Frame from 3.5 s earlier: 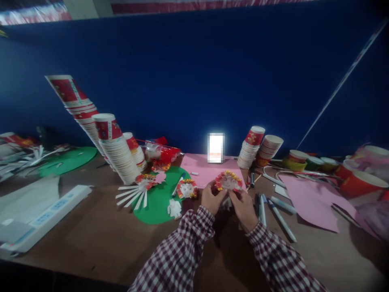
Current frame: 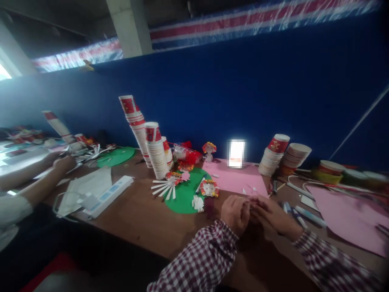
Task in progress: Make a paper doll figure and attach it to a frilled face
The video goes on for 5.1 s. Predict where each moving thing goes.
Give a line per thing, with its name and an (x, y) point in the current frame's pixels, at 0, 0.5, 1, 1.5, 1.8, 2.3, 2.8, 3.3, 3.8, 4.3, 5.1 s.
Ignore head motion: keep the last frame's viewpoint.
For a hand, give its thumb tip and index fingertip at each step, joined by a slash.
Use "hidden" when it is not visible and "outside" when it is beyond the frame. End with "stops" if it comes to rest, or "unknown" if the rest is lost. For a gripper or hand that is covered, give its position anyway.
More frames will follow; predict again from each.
red paper cup with gold emblem: (298, 151) (298, 151) (298, 151) (297, 148) (301, 140) (261, 198) (237, 240) (235, 235) (233, 234) (239, 237) (238, 238)
left hand: (246, 205)/(250, 202) (245, 209)/(250, 207) (244, 207)/(249, 206) (246, 208)/(250, 208) (246, 208)/(249, 209) (262, 226)/(246, 198) (229, 230)/(227, 221) (220, 217)/(242, 225) (218, 219)/(238, 224) (230, 222)/(231, 216) (250, 248)/(234, 213)
right hand: (249, 204)/(243, 199) (293, 218)/(283, 211) (292, 151)/(293, 146) (295, 140)/(296, 138) (304, 138)/(307, 139) (277, 209)/(273, 208) (266, 257)/(267, 266) (264, 247)/(259, 240) (261, 244)/(257, 238) (260, 246)/(255, 238) (255, 253)/(256, 240)

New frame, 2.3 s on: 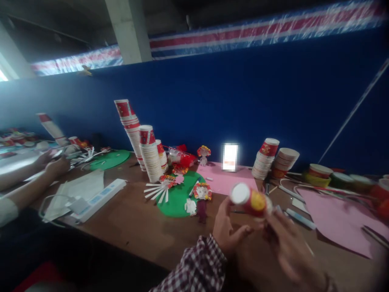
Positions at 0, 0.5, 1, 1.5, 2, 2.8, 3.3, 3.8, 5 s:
red paper cup with gold emblem: (251, 200) (228, 243) (226, 238) (225, 237) (230, 240) (229, 241) (231, 239) (227, 236) (223, 232)
left hand: (251, 228)/(237, 201) (220, 233)/(219, 224) (212, 220)/(233, 228) (210, 222)/(230, 227) (221, 224)/(222, 219) (239, 250)/(226, 216) (241, 251)/(229, 223) (227, 232)/(225, 224) (218, 225)/(220, 223)
right hand: (265, 210)/(262, 210) (255, 260)/(257, 269) (253, 249)/(249, 242) (250, 247)/(247, 241) (250, 249)/(246, 241) (245, 256)/(246, 244) (246, 258)/(247, 242) (250, 248)/(248, 238) (293, 226)/(292, 220)

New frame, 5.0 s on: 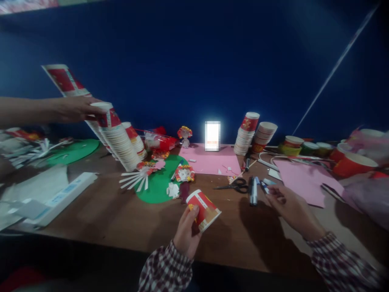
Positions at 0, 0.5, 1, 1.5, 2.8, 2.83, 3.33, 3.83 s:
red paper cup with gold emblem: (204, 210) (199, 210) (195, 211) (195, 212) (202, 189) (203, 186) (210, 172) (208, 174)
black scissors: (236, 186) (236, 186) (236, 186) (233, 186) (229, 201) (229, 200) (227, 194) (228, 198)
left hand: (198, 205)/(201, 202) (193, 206)/(196, 203) (189, 207)/(193, 204) (187, 207)/(190, 207) (195, 181)/(202, 183) (195, 179)/(202, 182) (204, 164)/(210, 168) (201, 166)/(207, 171)
right hand: (267, 194)/(267, 189) (228, 207)/(225, 200) (240, 203)/(236, 195) (247, 190)/(239, 184) (235, 209)/(228, 199) (234, 209)/(228, 198) (228, 203)/(225, 192) (228, 202)/(226, 191)

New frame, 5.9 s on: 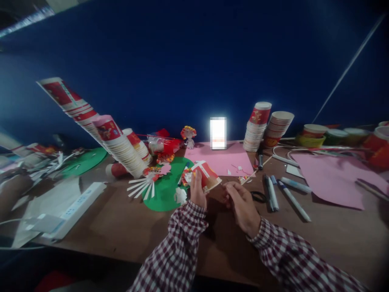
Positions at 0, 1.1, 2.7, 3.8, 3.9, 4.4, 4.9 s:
left hand: (200, 169)/(203, 168) (208, 171)/(209, 170) (206, 171)/(206, 169) (206, 173)/(207, 172) (206, 173)/(207, 173) (204, 173)/(203, 169) (208, 173)/(207, 173)
right hand: (225, 184)/(224, 189) (223, 183)/(224, 193) (223, 185)/(224, 196) (217, 192)/(220, 199) (217, 192)/(220, 198) (214, 194)/(214, 195) (213, 194)/(216, 202)

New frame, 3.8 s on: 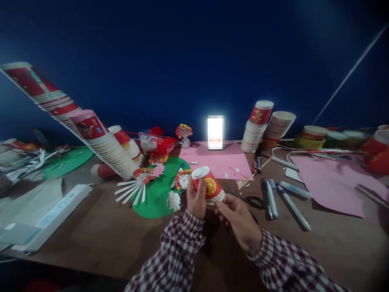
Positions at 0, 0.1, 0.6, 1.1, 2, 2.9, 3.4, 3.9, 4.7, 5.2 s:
right hand: (214, 201)/(217, 207) (214, 201)/(217, 207) (211, 203)/(210, 202) (210, 204)/(213, 211) (220, 193)/(223, 210) (221, 198)/(223, 210) (222, 193)/(227, 205) (221, 193)/(221, 211) (217, 200)/(218, 209) (214, 201)/(216, 209)

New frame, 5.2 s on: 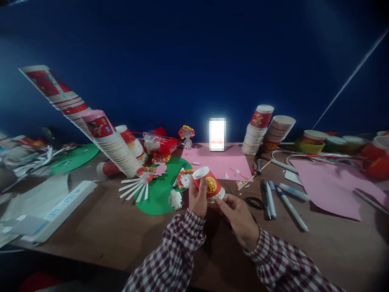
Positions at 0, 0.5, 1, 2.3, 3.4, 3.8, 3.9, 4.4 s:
red paper cup with gold emblem: (208, 186) (208, 186) (207, 184) (201, 182) (218, 191) (222, 192) (224, 190) (233, 181)
left hand: (203, 177)/(203, 175) (202, 178)/(202, 175) (202, 178)/(201, 173) (193, 175)/(190, 169) (213, 183)/(212, 178) (214, 183)/(215, 178) (209, 181)/(209, 176) (224, 189)/(221, 197)
right hand: (215, 199)/(216, 207) (214, 202)/(215, 207) (218, 197)/(219, 204) (224, 194)/(221, 201) (228, 190)/(224, 180) (224, 196)/(221, 179) (228, 193)/(225, 178) (234, 184)/(231, 173)

